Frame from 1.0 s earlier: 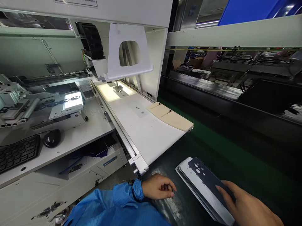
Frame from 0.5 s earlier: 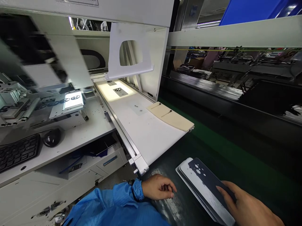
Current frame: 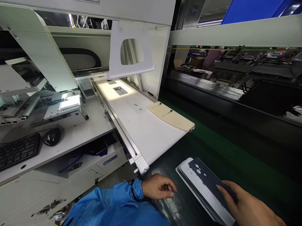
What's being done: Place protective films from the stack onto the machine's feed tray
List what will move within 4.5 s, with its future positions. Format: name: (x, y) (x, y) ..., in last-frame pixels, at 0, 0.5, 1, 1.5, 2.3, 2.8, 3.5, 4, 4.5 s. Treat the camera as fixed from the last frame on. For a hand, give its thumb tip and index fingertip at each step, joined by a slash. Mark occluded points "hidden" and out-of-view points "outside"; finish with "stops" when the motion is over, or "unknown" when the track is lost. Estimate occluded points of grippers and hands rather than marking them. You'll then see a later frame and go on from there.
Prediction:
phone-shaped protective film: (211, 181) (211, 182) (211, 182) (196, 163) (153, 123) (153, 125) (150, 120) (149, 119) (147, 116)
right hand: (221, 183)/(219, 185) (223, 184)/(221, 184) (222, 184)/(219, 183) (204, 164)/(199, 155) (156, 130)/(153, 126) (146, 140)/(147, 133) (138, 136)/(148, 126) (138, 135)/(148, 124) (137, 135)/(146, 124)

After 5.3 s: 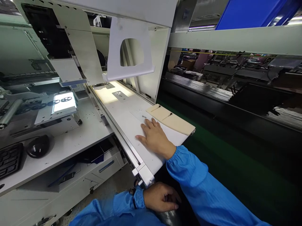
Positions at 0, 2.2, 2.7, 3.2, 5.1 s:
phone-shaped protective film: (143, 117) (132, 103) stops
left hand: (178, 210)/(182, 204) (128, 117)/(129, 116) (135, 147)/(138, 146) outside (184, 215)/(182, 211)

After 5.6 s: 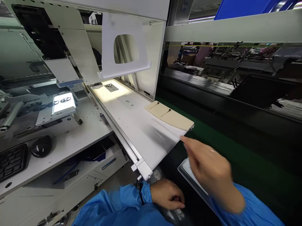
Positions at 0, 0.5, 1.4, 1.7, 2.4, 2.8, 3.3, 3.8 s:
phone-shaped protective film: (164, 134) (152, 124) (150, 120) (148, 117) stops
phone-shaped protective film: (190, 171) (190, 171) (190, 171) (190, 171) (190, 171) (190, 171) (190, 171) (220, 184)
right hand: (190, 150)/(180, 138) (149, 143)/(150, 132) (141, 140)/(147, 126) (162, 152)/(162, 139) (207, 189)/(205, 179) (202, 187)/(201, 174) (207, 189)/(202, 177) (225, 185)/(217, 182)

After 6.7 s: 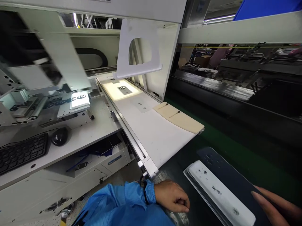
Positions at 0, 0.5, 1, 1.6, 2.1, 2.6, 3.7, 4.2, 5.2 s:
phone-shaped protective film: hidden (160, 126) (163, 128) (164, 124) (168, 122) stops

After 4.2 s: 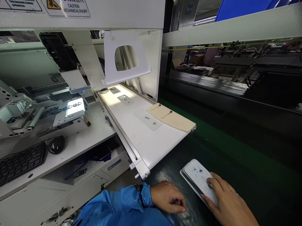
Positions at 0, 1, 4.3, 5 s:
phone-shaped protective film: (204, 181) (204, 181) (190, 160) (158, 132)
right hand: (205, 190)/(206, 183) (206, 197)/(206, 183) (209, 172)/(202, 164) (168, 146)/(158, 135)

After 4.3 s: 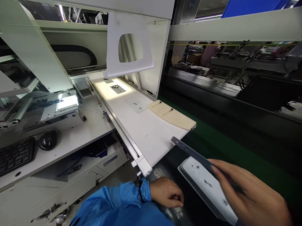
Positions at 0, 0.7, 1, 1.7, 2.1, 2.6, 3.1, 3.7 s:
phone-shaped protective film: (201, 160) (163, 130) (158, 126) (157, 125) (158, 125) (157, 124) (156, 120) (156, 120)
right hand: (215, 171)/(208, 163) (171, 144)/(160, 132) (166, 144)/(160, 135) (150, 151)/(155, 133) (150, 152)/(155, 134) (152, 149)/(157, 133) (183, 177)/(180, 160) (211, 193)/(207, 183)

